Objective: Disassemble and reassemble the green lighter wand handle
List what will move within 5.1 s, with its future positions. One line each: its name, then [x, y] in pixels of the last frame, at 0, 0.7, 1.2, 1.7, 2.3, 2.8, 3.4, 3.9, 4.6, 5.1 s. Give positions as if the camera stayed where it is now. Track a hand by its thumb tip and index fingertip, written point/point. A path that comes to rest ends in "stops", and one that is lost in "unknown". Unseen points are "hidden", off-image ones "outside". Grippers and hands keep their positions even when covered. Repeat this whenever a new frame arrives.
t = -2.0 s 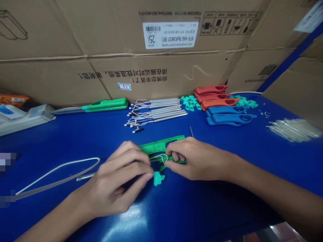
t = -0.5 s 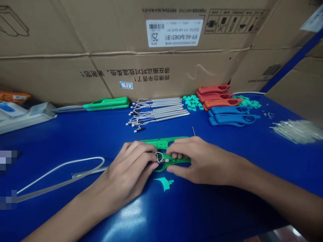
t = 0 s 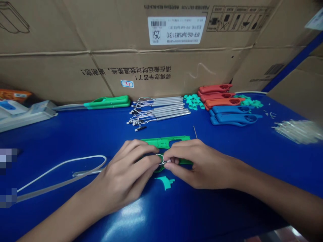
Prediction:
metal lighter wand with white wires and igniter: [160, 159] [161, 164] [162, 166] [159, 164] [156, 159] [158, 163] [157, 167] [157, 167] [159, 163] [160, 166]
green handle shell half: [166, 165] [159, 154] stops
left hand: [151, 167]/[163, 164] [150, 170]/[160, 174] [151, 172]/[159, 177] [146, 167]/[153, 171] [150, 169]/[153, 161] [155, 173]/[154, 163] [151, 168]/[157, 176] [151, 169]/[157, 177] [154, 174]/[161, 170] [157, 180]/[162, 175]
right hand: [168, 164]/[171, 172] [167, 170]/[166, 176] [169, 174]/[167, 178] [172, 171]/[171, 174] [168, 161]/[165, 162] [167, 164]/[165, 169] [166, 170]/[161, 177] [165, 169]/[163, 181] [167, 164]/[165, 170] [167, 165]/[166, 172]

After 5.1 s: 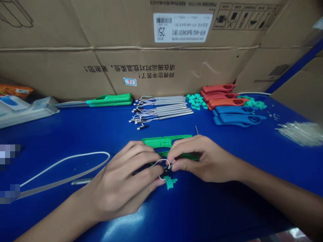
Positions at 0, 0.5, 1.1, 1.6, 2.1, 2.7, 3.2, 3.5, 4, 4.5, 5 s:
left hand: [160, 179]/[166, 174] [155, 175]/[165, 171] [156, 173]/[164, 173] [157, 175]/[165, 176] [163, 174]/[167, 176] [160, 170]/[166, 174] [160, 167]/[166, 170] [159, 169]/[166, 171] [161, 172]/[167, 176] [161, 167]/[166, 169] [162, 166]/[167, 167]
right hand: [171, 164]/[170, 171] [176, 171]/[171, 174] [173, 171]/[169, 178] [173, 172]/[173, 183] [169, 168]/[172, 174] [169, 162]/[170, 170] [173, 157]/[169, 161] [172, 162]/[171, 167] [170, 162]/[172, 171] [172, 161]/[170, 170] [168, 165]/[166, 168]

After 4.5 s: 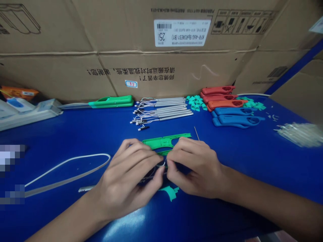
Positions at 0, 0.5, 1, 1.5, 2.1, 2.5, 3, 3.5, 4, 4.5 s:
metal lighter wand with white wires and igniter: [161, 165] [164, 169] [164, 170] [163, 166] [84, 191] [82, 193] [82, 192] [78, 196] [78, 196] [166, 168]
left hand: [161, 167]/[166, 168] [162, 166]/[167, 166] [162, 167]/[167, 169] [157, 166]/[165, 164] [159, 164]/[162, 169] [160, 163]/[163, 167] [159, 164]/[165, 165] [158, 164]/[163, 165] [161, 165]/[166, 164] [158, 163]/[166, 158]
right hand: [172, 160]/[170, 169] [168, 164]/[166, 167] [168, 164]/[167, 166] [170, 162]/[167, 164] [167, 167]/[171, 170] [165, 163]/[168, 166] [166, 164]/[168, 167] [167, 163]/[169, 166] [166, 163]/[168, 168] [182, 170]/[178, 169]

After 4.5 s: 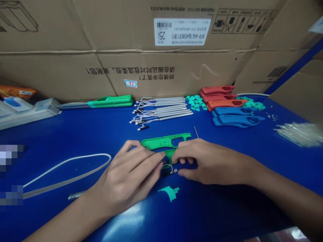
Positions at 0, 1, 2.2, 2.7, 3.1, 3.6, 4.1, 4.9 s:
metal lighter wand with white wires and igniter: [166, 168] [158, 164] [155, 160] [152, 156] [161, 156] [159, 156] [160, 157] [159, 160]
left hand: [158, 164]/[166, 159] [160, 173]/[167, 169] [157, 167]/[159, 163] [148, 169]/[145, 170] [154, 163]/[161, 157] [153, 163]/[158, 162] [157, 159]/[159, 153] [160, 162]/[165, 159]
right hand: [182, 170]/[178, 169] [173, 174]/[174, 178] [170, 164]/[166, 170] [173, 156]/[170, 159] [173, 156]/[170, 160] [173, 159]/[169, 162] [172, 160]/[166, 160] [169, 158]/[164, 159]

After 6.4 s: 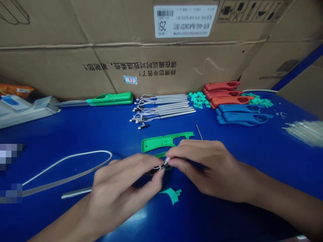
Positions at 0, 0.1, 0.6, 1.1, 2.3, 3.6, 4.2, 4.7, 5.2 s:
left hand: [161, 168]/[164, 169] [160, 168]/[164, 169] [158, 170]/[163, 167] [157, 171]/[164, 170] [157, 173]/[161, 168] [161, 173]/[165, 165] [157, 173]/[165, 172] [158, 172]/[165, 171] [161, 178]/[168, 182]
right hand: [172, 162]/[166, 166] [173, 162]/[166, 167] [173, 166]/[166, 173] [172, 166]/[167, 170] [178, 169]/[169, 173] [176, 164]/[170, 169] [172, 172]/[169, 180] [174, 168]/[165, 169] [173, 179]/[167, 186]

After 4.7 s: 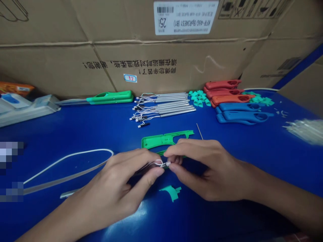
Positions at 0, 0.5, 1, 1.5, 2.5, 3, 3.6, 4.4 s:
left hand: [158, 169]/[164, 168] [161, 175]/[167, 180] [161, 171]/[167, 171] [161, 170]/[168, 170] [159, 171]/[165, 170] [159, 170]/[165, 171] [160, 169]/[166, 166] [159, 169]/[164, 169]
right hand: [174, 165]/[165, 166] [172, 176]/[167, 183] [172, 170]/[166, 171] [170, 172]/[174, 176] [172, 167]/[169, 174] [170, 168]/[173, 178] [171, 165]/[171, 175] [171, 167]/[170, 172]

